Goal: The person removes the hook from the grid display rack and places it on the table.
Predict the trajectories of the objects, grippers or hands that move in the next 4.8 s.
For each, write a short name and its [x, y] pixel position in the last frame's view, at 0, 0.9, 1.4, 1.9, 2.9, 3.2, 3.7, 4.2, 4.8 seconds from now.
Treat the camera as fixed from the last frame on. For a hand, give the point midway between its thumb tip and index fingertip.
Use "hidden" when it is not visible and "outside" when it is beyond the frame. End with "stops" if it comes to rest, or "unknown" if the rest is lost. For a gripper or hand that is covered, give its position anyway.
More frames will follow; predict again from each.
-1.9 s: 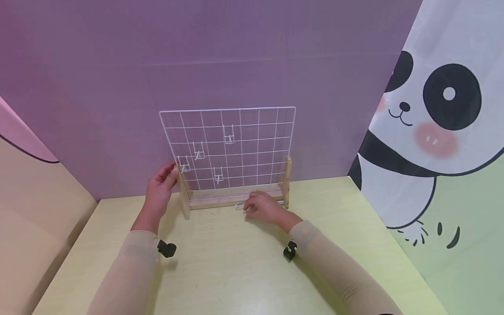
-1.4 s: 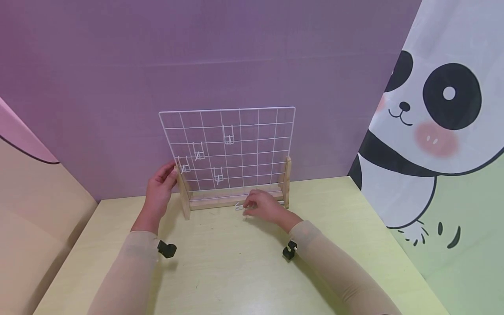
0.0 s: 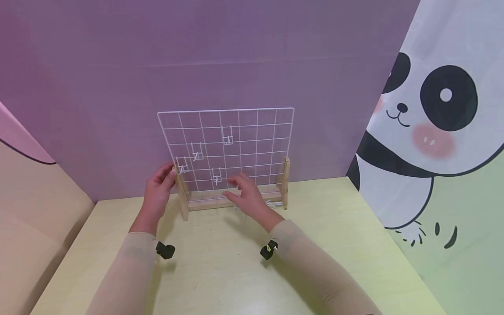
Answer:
right hand: [219, 186] [210, 186] [209, 185] [209, 185] [210, 179] [211, 177] [212, 175] [213, 177] [216, 181]

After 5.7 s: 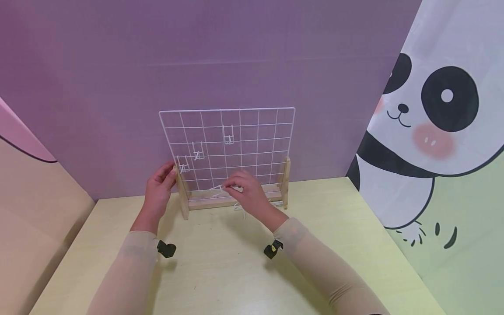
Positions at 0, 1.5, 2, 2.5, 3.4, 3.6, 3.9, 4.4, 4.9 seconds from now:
white wire hook: [218, 191] [219, 204] [220, 206] [221, 209] stops
right hand: [218, 188] [218, 203] [219, 204] [218, 209] [220, 216] [220, 216] [220, 216] [220, 211] [222, 192]

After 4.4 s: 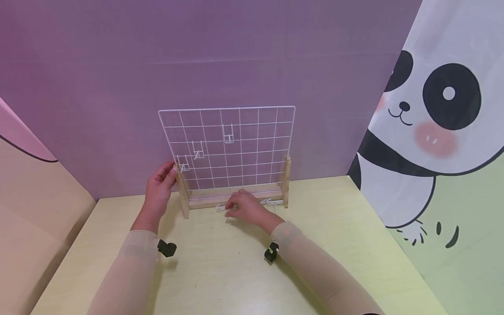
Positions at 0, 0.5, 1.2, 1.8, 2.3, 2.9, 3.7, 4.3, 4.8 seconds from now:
white wire hook: [228, 136] [228, 136] [228, 136] [228, 136] [228, 136] [228, 135] [228, 130] [226, 142] [220, 154]
right hand: [220, 210] [222, 192] [227, 156] [223, 143] [221, 141] [221, 139] [221, 133] [220, 147] [215, 159]

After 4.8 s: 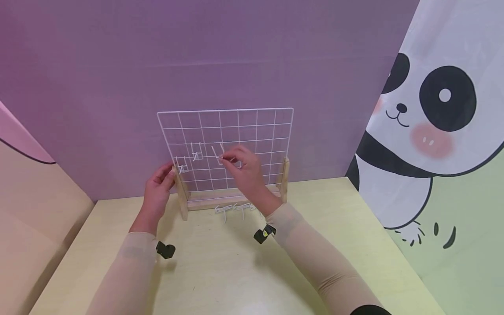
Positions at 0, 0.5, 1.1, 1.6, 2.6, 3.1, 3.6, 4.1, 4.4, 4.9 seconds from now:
white wire hook: [219, 155] [212, 165] [208, 172] [204, 179] [200, 192] [197, 200] [196, 205] [197, 207] stops
right hand: [214, 160] [209, 168] [206, 173] [203, 180] [199, 191] [196, 200] [195, 204] [195, 206] stops

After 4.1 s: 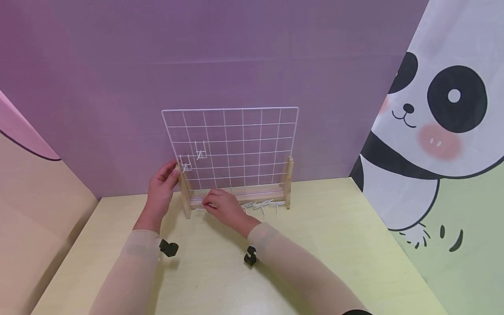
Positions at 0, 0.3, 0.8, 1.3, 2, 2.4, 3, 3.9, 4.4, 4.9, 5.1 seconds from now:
right hand: [199, 204] [198, 206] [199, 208] [200, 212] [200, 216] [199, 216] [198, 212] [197, 197] [200, 171] [193, 162] [192, 160]

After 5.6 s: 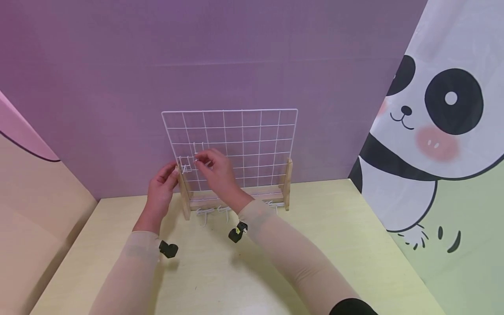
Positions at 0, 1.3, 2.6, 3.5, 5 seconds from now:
white wire hook: [199, 153] [197, 148] [226, 171] [243, 188] [253, 207]
right hand: [190, 161] [191, 151] [221, 174] [237, 190] [247, 208]

